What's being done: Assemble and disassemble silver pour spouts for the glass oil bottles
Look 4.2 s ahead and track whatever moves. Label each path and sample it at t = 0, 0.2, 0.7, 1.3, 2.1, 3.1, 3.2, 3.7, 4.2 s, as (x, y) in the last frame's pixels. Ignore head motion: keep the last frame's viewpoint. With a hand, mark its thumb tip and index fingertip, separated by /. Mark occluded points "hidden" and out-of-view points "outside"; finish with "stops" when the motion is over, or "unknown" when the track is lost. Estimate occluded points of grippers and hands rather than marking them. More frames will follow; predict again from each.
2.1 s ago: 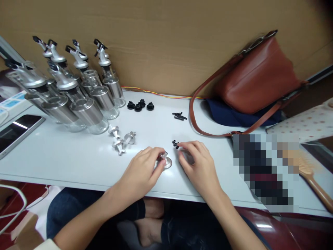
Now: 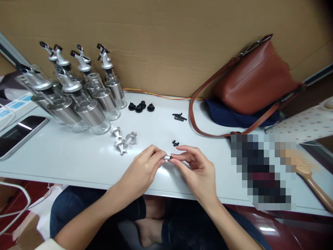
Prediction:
silver pour spout: (165, 159) (163, 155) (165, 160) (171, 159) (171, 160) (179, 154) (178, 153) (178, 152) (171, 159)
black ribbed stopper: (139, 108) (139, 108) (139, 108) hidden hidden (162, 139) (162, 148) (160, 156) (163, 160)
left hand: (162, 159)/(167, 159) (161, 156)/(166, 153) (157, 154)/(159, 153) (137, 107)/(137, 107) (133, 104)/(134, 104) (155, 136)/(152, 144) (155, 145)/(154, 153) (150, 156)/(153, 163) (152, 160)/(157, 160)
right hand: (172, 159)/(177, 150) (172, 159)/(176, 147) (169, 158)/(168, 156) (178, 156)/(170, 154) (176, 158)/(170, 155) (184, 152)/(180, 148) (183, 152)/(182, 148) (186, 152)/(180, 149) (176, 160)/(174, 157)

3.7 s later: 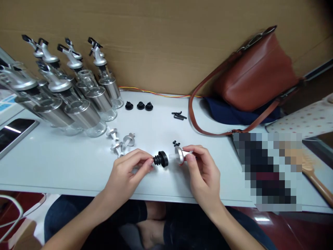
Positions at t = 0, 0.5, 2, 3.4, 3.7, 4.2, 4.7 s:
silver pour spout: (180, 155) (173, 162) (175, 164) (170, 156) (169, 156) (170, 159) (168, 162)
black ribbed stopper: (161, 159) (164, 164) (169, 165) (170, 163) (170, 164) (170, 167) (168, 170)
left hand: (150, 160)/(153, 167) (152, 164)/(158, 164) (162, 165)/(171, 163) (165, 167)/(167, 154) (163, 169)/(169, 154) (163, 174)/(170, 158) (162, 176)/(170, 165)
right hand: (189, 154)/(182, 151) (178, 163)/(176, 161) (179, 165)/(175, 166) (172, 168)/(170, 156) (173, 169)/(170, 156) (172, 173)/(171, 160) (173, 178)/(173, 167)

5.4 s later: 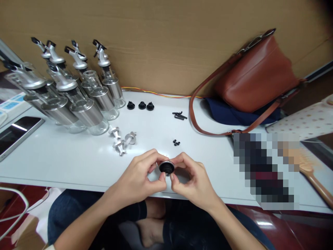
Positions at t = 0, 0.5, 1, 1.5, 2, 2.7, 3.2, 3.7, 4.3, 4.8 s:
silver pour spout: (166, 162) (166, 153) (168, 151) (166, 151) (164, 154) (167, 150) (176, 157) (178, 160) stops
small black spout cap: hidden (160, 144) (164, 141) (160, 141) (158, 144) (165, 141) (175, 149) stops
black ribbed stopper: (166, 168) (167, 161) (168, 159) (166, 160) (164, 163) (164, 160) (171, 169) (174, 173) stops
black spout lever: (180, 118) (180, 118) (180, 118) (180, 118) (180, 118) (173, 144) (188, 148) (183, 154) stops
left hand: (160, 174)/(170, 165) (161, 164)/(167, 154) (168, 164)/(171, 150) (166, 164)/(172, 154) (163, 164)/(169, 159) (162, 162)/(171, 155) (167, 168)/(177, 163) (171, 172)/(180, 167) stops
right hand: (171, 176)/(171, 169) (168, 167)/(171, 156) (172, 163)/(175, 156) (171, 162)/(172, 156) (189, 121)/(185, 122) (175, 146)/(175, 153) (189, 151)/(184, 159) (186, 152)/(183, 163) (184, 151)/(185, 166) (185, 152)/(187, 166)

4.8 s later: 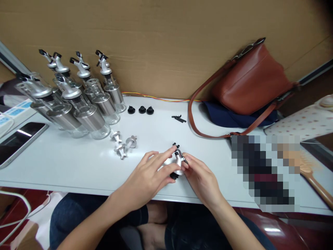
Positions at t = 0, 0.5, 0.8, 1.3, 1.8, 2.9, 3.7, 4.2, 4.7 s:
silver pour spout: (178, 164) (178, 164) (179, 165) (180, 165) (177, 163) (171, 157) (177, 153) (176, 152) (180, 153)
small black spout cap: (176, 153) (176, 154) (177, 154) (178, 155) (174, 152) (167, 146) (173, 143) (173, 142) (176, 142)
black ribbed stopper: (174, 176) (174, 177) (174, 178) (175, 179) (173, 176) (172, 167) (178, 162) (177, 161) (183, 161)
black spout lever: (182, 157) (182, 157) (183, 158) (184, 158) (179, 152) (170, 146) (176, 145) (177, 145) (179, 145)
glass oil bottle with steel sleeve: (40, 110) (40, 110) (40, 110) (40, 110) (40, 110) (40, 110) (40, 110) (32, 110) (36, 143)
left hand: (174, 175)/(179, 168) (171, 178)/(181, 170) (171, 179)/(184, 172) (172, 181)/(185, 173) (170, 179)/(180, 169) (163, 166)/(173, 162) (35, 107)/outside (26, 94)/outside (32, 129)/(8, 90)
right hand: (184, 155)/(186, 169) (185, 155)/(187, 170) (187, 157)/(188, 172) (188, 159)/(189, 172) (188, 157)/(181, 160) (174, 170)/(171, 158) (176, 166)/(176, 156) (177, 164)/(175, 153) (184, 161)/(182, 152)

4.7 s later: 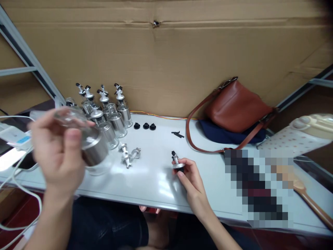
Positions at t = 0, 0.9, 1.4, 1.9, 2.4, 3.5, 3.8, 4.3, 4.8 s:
silver pour spout: (177, 162) (194, 153) (171, 149) (171, 148) (168, 150) (168, 150) (168, 153) (168, 158) (169, 160)
black ribbed stopper: (179, 169) (191, 161) (166, 158) (169, 159) (166, 162) (166, 163) hidden hidden hidden
black spout lever: (174, 154) (202, 144) (180, 136) (173, 134) (168, 138) (169, 139) (168, 143) (172, 150) (173, 153)
glass oil bottle with steel sleeve: (91, 144) (162, 165) (160, 169) (162, 169) (163, 170) (163, 171) (163, 171) (161, 172) (161, 173)
left hand: (95, 137)/(82, 117) (165, 165)/(162, 143) (169, 174)/(161, 142) (168, 176)/(166, 147) (167, 174)/(163, 149) (167, 174)/(165, 151) (165, 174)/(163, 154) (166, 174)/(163, 157) (165, 176)/(163, 160)
right hand: (180, 169)/(178, 162) (193, 161)/(196, 157) (161, 170)/(166, 147) (163, 168)/(164, 147) (166, 168)/(159, 150) (167, 169)/(160, 154) (169, 170)/(159, 157) (167, 169)/(160, 161) (167, 171)/(162, 164)

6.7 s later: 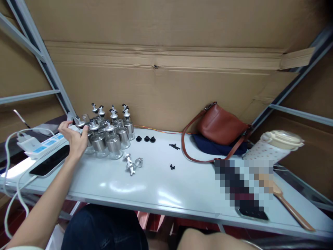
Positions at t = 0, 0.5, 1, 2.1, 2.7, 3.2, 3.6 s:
glass oil bottle with steel sleeve: hidden hidden hidden (78, 122) (72, 126) (68, 129) (64, 131)
left hand: (87, 128)/(73, 122) (104, 114)/(102, 110) (104, 118)/(104, 116) (90, 130)/(94, 130) (82, 112)/(74, 104) (87, 117)/(87, 114) (51, 118)/(49, 113)

